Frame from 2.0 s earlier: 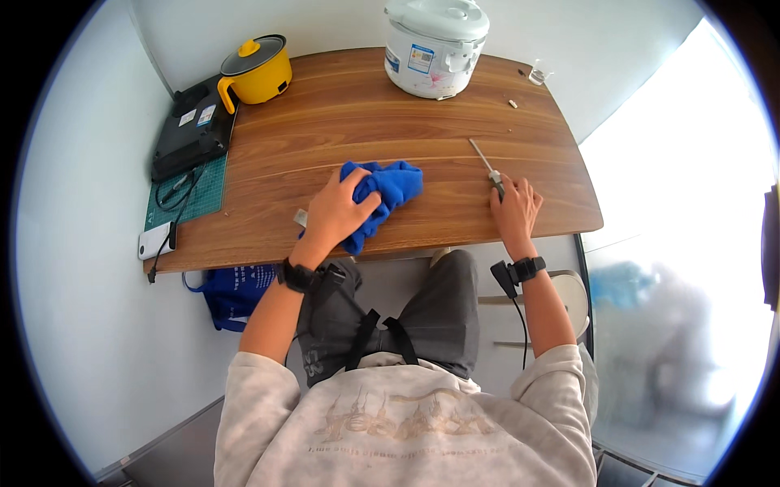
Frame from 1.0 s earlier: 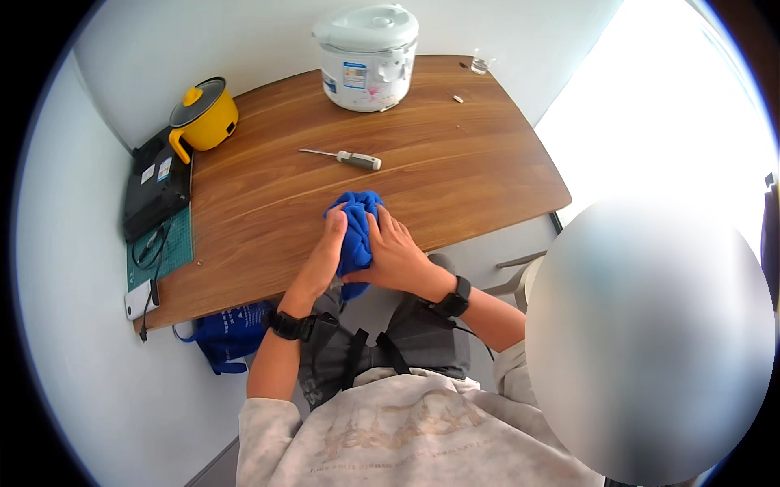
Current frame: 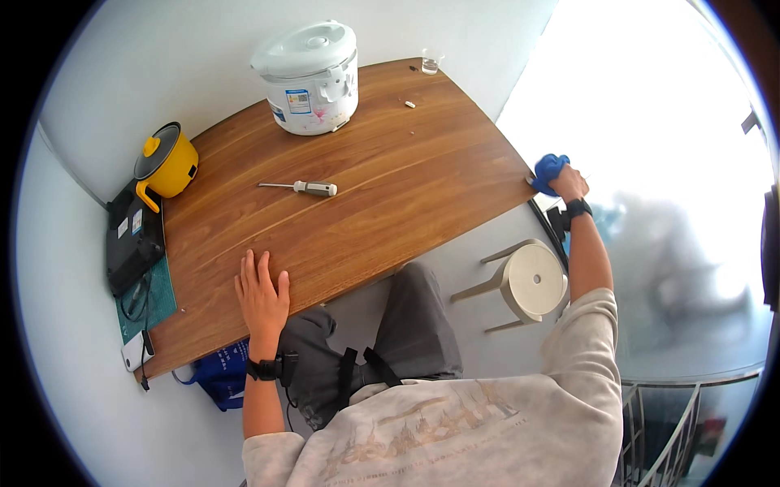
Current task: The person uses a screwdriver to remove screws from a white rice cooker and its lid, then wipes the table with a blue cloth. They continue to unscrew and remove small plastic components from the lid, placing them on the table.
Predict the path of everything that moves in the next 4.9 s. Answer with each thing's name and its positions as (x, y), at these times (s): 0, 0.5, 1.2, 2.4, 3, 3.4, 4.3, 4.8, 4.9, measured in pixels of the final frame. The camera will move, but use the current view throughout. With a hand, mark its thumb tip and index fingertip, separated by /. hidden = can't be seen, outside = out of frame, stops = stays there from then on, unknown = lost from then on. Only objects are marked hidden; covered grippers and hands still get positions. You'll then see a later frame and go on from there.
blue cloth: (550, 172) (430, 200) (518, 166) (256, 316) (104, 330) (115, 320) stops
left hand: (282, 275)/(265, 254) (282, 274)/(264, 254) (282, 273)/(267, 252) (282, 328)/(245, 284) (108, 340)/(101, 334) (124, 339)/(100, 338) (266, 316)/(240, 292) (233, 310)/(238, 288) (233, 289)/(243, 258)
right hand: (550, 184)/(561, 175) (421, 241)/(441, 197) (511, 177)/(526, 158) (276, 328)/(267, 269) (405, 229)/(406, 201) (407, 230)/(410, 202) (398, 261)/(404, 225) (445, 214)/(380, 207) (420, 202)/(353, 194)

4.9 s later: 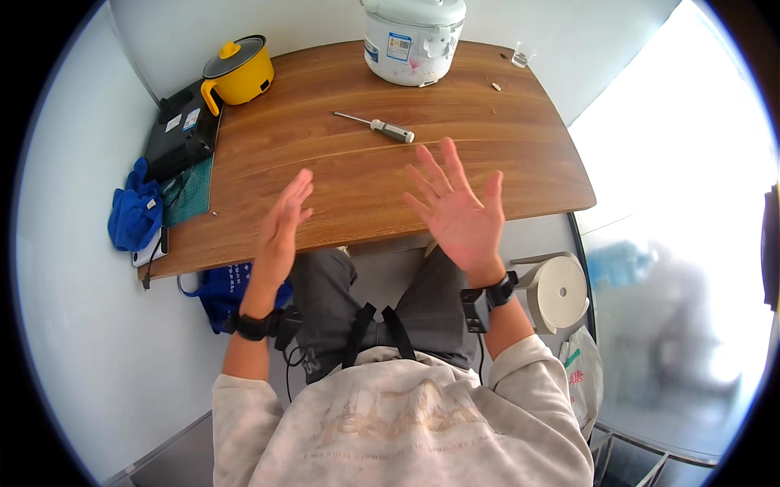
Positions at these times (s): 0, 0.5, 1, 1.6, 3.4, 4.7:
white rice cooker lid: (414, 9) (414, 9) (414, 9) (414, 9) (317, 119) (325, 202)
white plastic ring: hidden hidden hidden hidden (274, 106) (293, 190)
white steam valve insert: hidden hidden hidden hidden (278, 106) (294, 188)
left hand: (289, 194)/(305, 172) (341, 162)/(390, 157) (338, 119)/(332, 95) (363, 46)/(363, 26) (283, 131)/(303, 122) (280, 192)/(291, 184)
right hand: (503, 167)/(439, 141) (381, 138)/(392, 109) (422, 134)/(352, 142) (467, 175)/(477, 149) stops

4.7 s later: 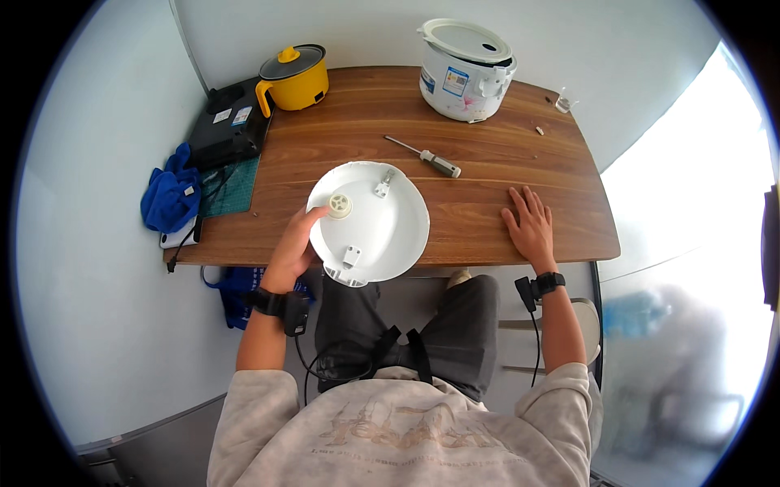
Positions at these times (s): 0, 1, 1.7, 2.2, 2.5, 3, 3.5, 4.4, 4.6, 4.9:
white rice cooker lid: (368, 223) (405, 242) (423, 247) (426, 242) (428, 243) (424, 253) (423, 249) (387, 231) (342, 213) (313, 198)
white plastic ring: (339, 206) (379, 222) (403, 229) (405, 223) (405, 225) (403, 233) (401, 224) (444, 218) (454, 238) (449, 230)
white steam valve insert: (340, 205) (385, 226) (410, 232) (413, 226) (413, 224) hidden hidden (350, 209) (305, 198) (275, 195)
left hand: (326, 206)/(336, 200) (375, 240)/(365, 209) (403, 251)/(387, 213) (408, 246)/(387, 205) (413, 253)/(390, 206) (409, 258)/(393, 209) (394, 238)/(389, 207) (332, 211)/(339, 198) (290, 198)/(300, 190) (264, 194)/(271, 186)
right hand: (505, 212)/(514, 190) (384, 250)/(378, 216) (403, 251)/(405, 221) (408, 242)/(412, 217) (409, 238)/(415, 215) (409, 234)/(420, 219) (408, 222)/(416, 215) (452, 213)/(457, 204) (462, 230)/(461, 220) (456, 226)/(454, 218)

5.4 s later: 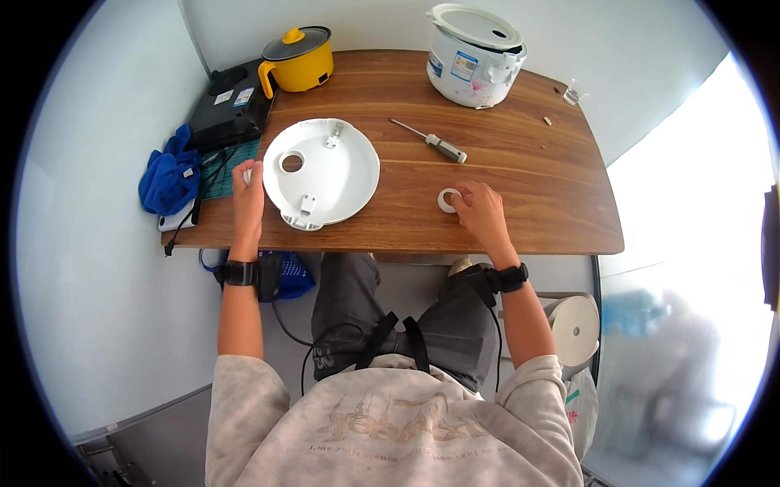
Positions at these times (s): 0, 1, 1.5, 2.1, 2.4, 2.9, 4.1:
white steam valve cap: (249, 177) (399, 254) (402, 243) (419, 213) (423, 206) (425, 201) (429, 201)
white steam valve insert: (311, 196) (419, 258) (451, 250) (482, 209) (481, 203) (478, 204) (470, 204)
left hand: (257, 164)/(253, 161) (422, 285)/(397, 242) (423, 268)/(393, 227) (429, 231)/(415, 202) (428, 222)/(418, 193) (432, 216)/(421, 186) (279, 194)/(271, 180)
right hand: (456, 196)/(458, 187) (420, 244)/(406, 266) (445, 244)/(442, 253) (473, 220)/(483, 203) (474, 215)/(486, 197) (468, 214)/(483, 190) (452, 159)/(457, 142)

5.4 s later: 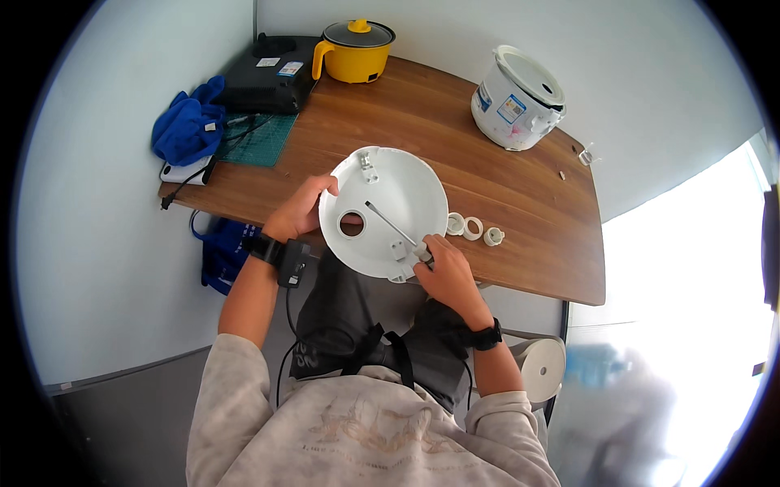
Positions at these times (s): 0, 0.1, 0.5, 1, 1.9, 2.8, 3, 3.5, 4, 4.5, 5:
gray-handled screwdriver: (412, 241) (419, 246) (451, 244) (423, 238) (412, 220) (411, 189) (410, 189) (398, 187) (438, 211) (430, 224) (429, 224)
white rice cooker lid: (383, 212) (388, 217) (403, 227) (408, 222) (411, 218) (415, 217) (414, 218) (417, 226) stops
left hand: (339, 183)/(360, 177) (343, 188)/(363, 186) (357, 199)/(378, 196) (361, 197)/(379, 187) (376, 220)/(370, 185) (378, 223)/(373, 186) (378, 223)/(373, 186) (381, 225)/(379, 189) stops
right hand: (421, 263)/(422, 247) (427, 267)/(428, 250) (451, 268)/(460, 247) (436, 260)/(435, 236) (426, 233)/(426, 225) (456, 197)/(429, 188) (453, 194)/(428, 188) (431, 180)/(432, 184) (462, 232)/(463, 214) (449, 241)/(448, 219) (452, 243)/(448, 220)

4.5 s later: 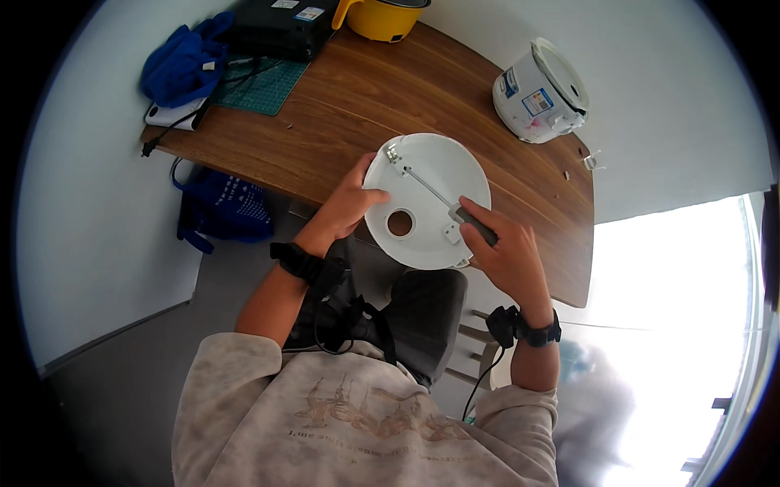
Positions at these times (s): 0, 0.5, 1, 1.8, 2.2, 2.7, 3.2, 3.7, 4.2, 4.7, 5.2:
gray-handled screwdriver: (451, 208) (450, 208) (449, 194) (451, 169) (446, 156) (453, 165) (466, 193) (469, 189) (464, 194) (461, 190) (453, 169)
right hand: (466, 229)/(465, 204) (468, 230)/(465, 205) (462, 198)/(468, 195) (471, 169)/(475, 168) (480, 156)/(459, 146) (476, 176)/(472, 162) (485, 199)/(484, 189) (485, 195)/(484, 188) (483, 199)/(481, 193) (477, 196)/(478, 190) (471, 169)/(469, 165)

